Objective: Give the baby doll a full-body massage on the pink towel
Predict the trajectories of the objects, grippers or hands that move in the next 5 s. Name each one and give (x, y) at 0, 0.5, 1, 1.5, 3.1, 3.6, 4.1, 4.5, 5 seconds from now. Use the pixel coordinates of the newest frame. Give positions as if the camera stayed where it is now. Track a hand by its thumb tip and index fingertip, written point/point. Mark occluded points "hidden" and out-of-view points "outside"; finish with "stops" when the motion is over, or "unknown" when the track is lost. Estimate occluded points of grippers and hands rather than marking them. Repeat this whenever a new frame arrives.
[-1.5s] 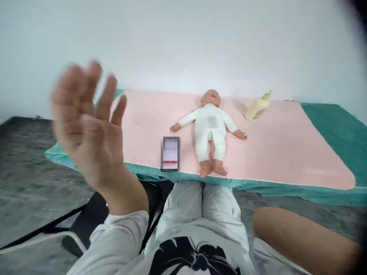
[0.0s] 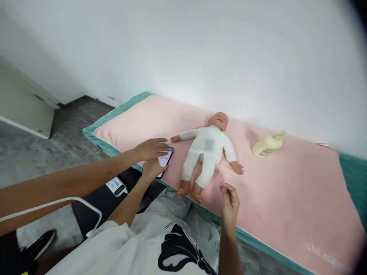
right hand: (224, 189)/(222, 185) (226, 190)/(231, 188) (225, 187)/(229, 187) (228, 189)/(233, 188) (216, 154)/(222, 147) (217, 159)/(220, 153) (236, 124)/(233, 123) (223, 118)/(223, 118) (220, 118)/(222, 117)

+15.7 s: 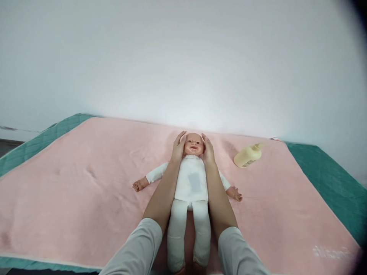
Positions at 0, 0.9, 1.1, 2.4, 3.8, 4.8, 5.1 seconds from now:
left hand: (185, 136)/(187, 132) (193, 152)/(188, 137) (191, 151)/(188, 137) stops
right hand: (206, 137)/(202, 134) (194, 153)/(202, 139) (196, 152)/(202, 138) (198, 152)/(202, 139) stops

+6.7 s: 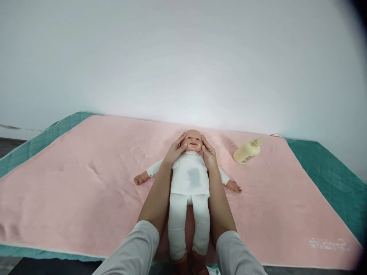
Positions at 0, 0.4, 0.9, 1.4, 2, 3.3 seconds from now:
right hand: (202, 146)/(201, 137) (195, 149)/(201, 135) (197, 148)/(201, 136) (200, 148)/(201, 137) (194, 149)/(203, 134) (199, 147)/(201, 136)

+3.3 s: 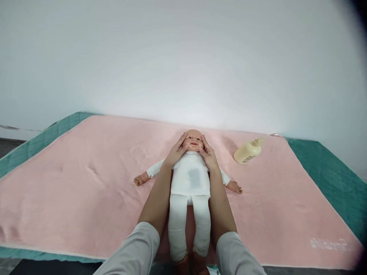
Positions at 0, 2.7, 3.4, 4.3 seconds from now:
left hand: (189, 145)/(186, 133) (168, 136)/(177, 136) stops
right hand: (199, 147)/(202, 136) (257, 137)/(252, 138) (256, 138)/(250, 139) (257, 140)/(252, 139)

